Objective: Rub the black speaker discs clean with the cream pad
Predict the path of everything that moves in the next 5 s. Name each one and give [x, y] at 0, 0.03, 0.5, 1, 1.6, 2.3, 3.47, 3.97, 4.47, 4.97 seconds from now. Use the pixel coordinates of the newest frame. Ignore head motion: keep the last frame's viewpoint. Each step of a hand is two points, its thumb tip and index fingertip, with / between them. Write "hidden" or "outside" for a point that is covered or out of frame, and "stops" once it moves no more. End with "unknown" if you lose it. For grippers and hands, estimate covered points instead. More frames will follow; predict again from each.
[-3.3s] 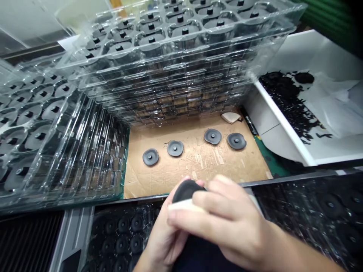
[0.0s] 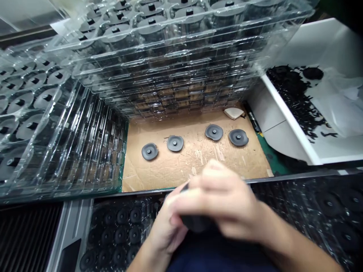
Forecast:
black speaker disc: [193, 203] [193, 203] [175, 200] [173, 201] [169, 202] [179, 196] [172, 195] [182, 202] [179, 203] [177, 204]
cream triangular pad: hidden hidden [199, 176] [150, 200] [199, 168] [193, 193] [174, 215] [177, 182] [183, 165] [196, 172]
right hand: [197, 199]/[179, 205] [201, 183]/[184, 189] [200, 179]/[192, 173] [167, 209]/[152, 199] [200, 169]/[192, 164] [196, 191]/[181, 185] [170, 210]/[156, 209] [192, 194]/[176, 190] [194, 167]/[178, 166] [200, 177]/[183, 167]

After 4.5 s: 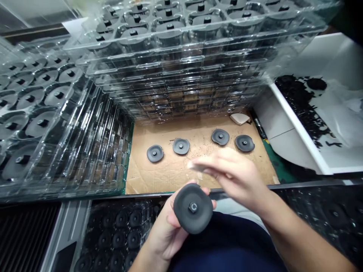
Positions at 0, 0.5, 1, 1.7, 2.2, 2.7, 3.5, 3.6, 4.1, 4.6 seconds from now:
black speaker disc: [193, 208] [191, 208] [189, 206] [182, 195] [187, 205] [185, 211] [179, 202] [181, 197] [184, 192] [188, 195]
cream triangular pad: [197, 168] [207, 177] [184, 189] [177, 225] [197, 206] [192, 201] [186, 195] [166, 213] [210, 180] hidden
left hand: [182, 219]/[199, 187] [183, 214]/[195, 182] [185, 220]/[191, 186] [186, 207]/[180, 174] [188, 212]/[187, 182] [175, 211]/[186, 182] [179, 206]/[179, 179] [181, 206]/[179, 177] [178, 202]/[180, 171] [190, 214]/[189, 182]
right hand: [209, 171]/[191, 169] [214, 181]/[198, 171] [199, 186]/[180, 189] [188, 220]/[170, 215] [208, 205]/[191, 202] [194, 194]/[175, 196] [206, 198]/[179, 197] [204, 192]/[181, 192] [209, 179]/[201, 171] [198, 222]/[177, 215]

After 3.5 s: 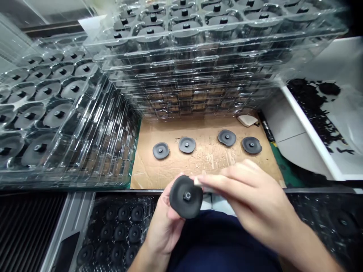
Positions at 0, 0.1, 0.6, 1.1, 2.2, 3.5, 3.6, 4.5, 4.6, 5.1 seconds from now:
black speaker disc: [187, 196] [189, 192] [191, 188] [197, 190] [183, 195] [193, 203] [193, 204] [188, 210] [182, 206] [195, 197]
cream triangular pad: [203, 185] [182, 200] [218, 174] hidden [217, 178] [191, 194] [179, 195] [200, 170] [196, 171] [197, 169]
left hand: [188, 200]/[186, 175] [190, 200]/[186, 174] [187, 197]/[186, 168] [199, 208]/[197, 178] [170, 204]/[184, 175] [197, 204]/[192, 171] unknown
right hand: [215, 193]/[189, 191] [212, 188]/[190, 187] [216, 177]/[208, 169] [208, 215]/[187, 207] [218, 176]/[210, 172] [197, 202]/[180, 197] [203, 204]/[184, 195] [199, 165]/[190, 166] [201, 168]/[192, 166] [216, 183]/[207, 184]

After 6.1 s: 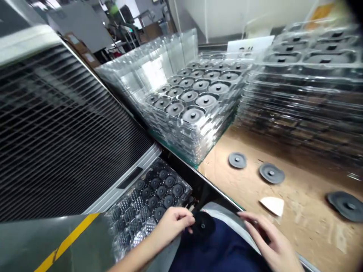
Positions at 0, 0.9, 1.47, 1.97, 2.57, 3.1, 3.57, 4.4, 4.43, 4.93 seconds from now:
black speaker disc: [202, 225] [149, 230] hidden hidden hidden hidden hidden hidden hidden hidden
cream triangular pad: [273, 206] [273, 206] [273, 206] [273, 206] [273, 206] [273, 206] [272, 191] [267, 204] [273, 218] [340, 257]
black speaker disc: hidden hidden hidden hidden outside [292, 220] [251, 177] [284, 202] [284, 206] [323, 232]
left hand: [198, 217]/[195, 230] [145, 230]/[144, 225] [204, 211]/[212, 210] unknown
right hand: [244, 226]/[239, 218] [239, 217]/[237, 214] [344, 216]/[345, 210] unknown

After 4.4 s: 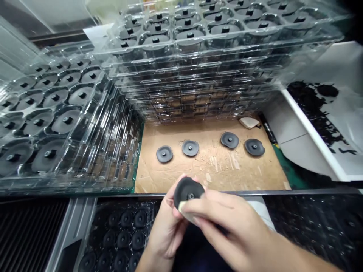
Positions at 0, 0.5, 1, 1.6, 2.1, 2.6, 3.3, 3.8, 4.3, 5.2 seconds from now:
cream triangular pad: [189, 212] [231, 203] [216, 183] [209, 172] [212, 173] [211, 178] [211, 186] hidden hidden [189, 199]
black speaker disc: [189, 196] [214, 200] [224, 223] [201, 192] [190, 182] [192, 184] [198, 199] [209, 210] [201, 202] [189, 188]
left hand: [191, 204]/[189, 175] [212, 211]/[207, 177] [226, 206]/[232, 208] [186, 190]/[199, 176] [184, 186]/[186, 167] [198, 190]/[197, 174] [183, 204]/[195, 181] [211, 205]/[216, 196] unknown
right hand: [194, 208]/[177, 206] [237, 204]/[220, 200] [222, 207]/[206, 212] [212, 174]/[205, 165] [207, 173]/[200, 168] [196, 200]/[181, 193] [217, 179]/[207, 175] [215, 202]/[199, 214] [220, 210]/[199, 213] [193, 201]/[178, 196]

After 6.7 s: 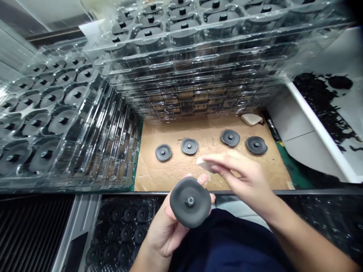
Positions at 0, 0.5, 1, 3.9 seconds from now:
cream triangular pad: [207, 165] [221, 170] [204, 188] hidden
left hand: [183, 202]/[191, 175] [184, 202]/[201, 180] [186, 207]/[198, 177] unknown
right hand: [217, 169]/[203, 165] [218, 179]/[205, 172] [209, 187]/[189, 188] [199, 209]/[179, 214]

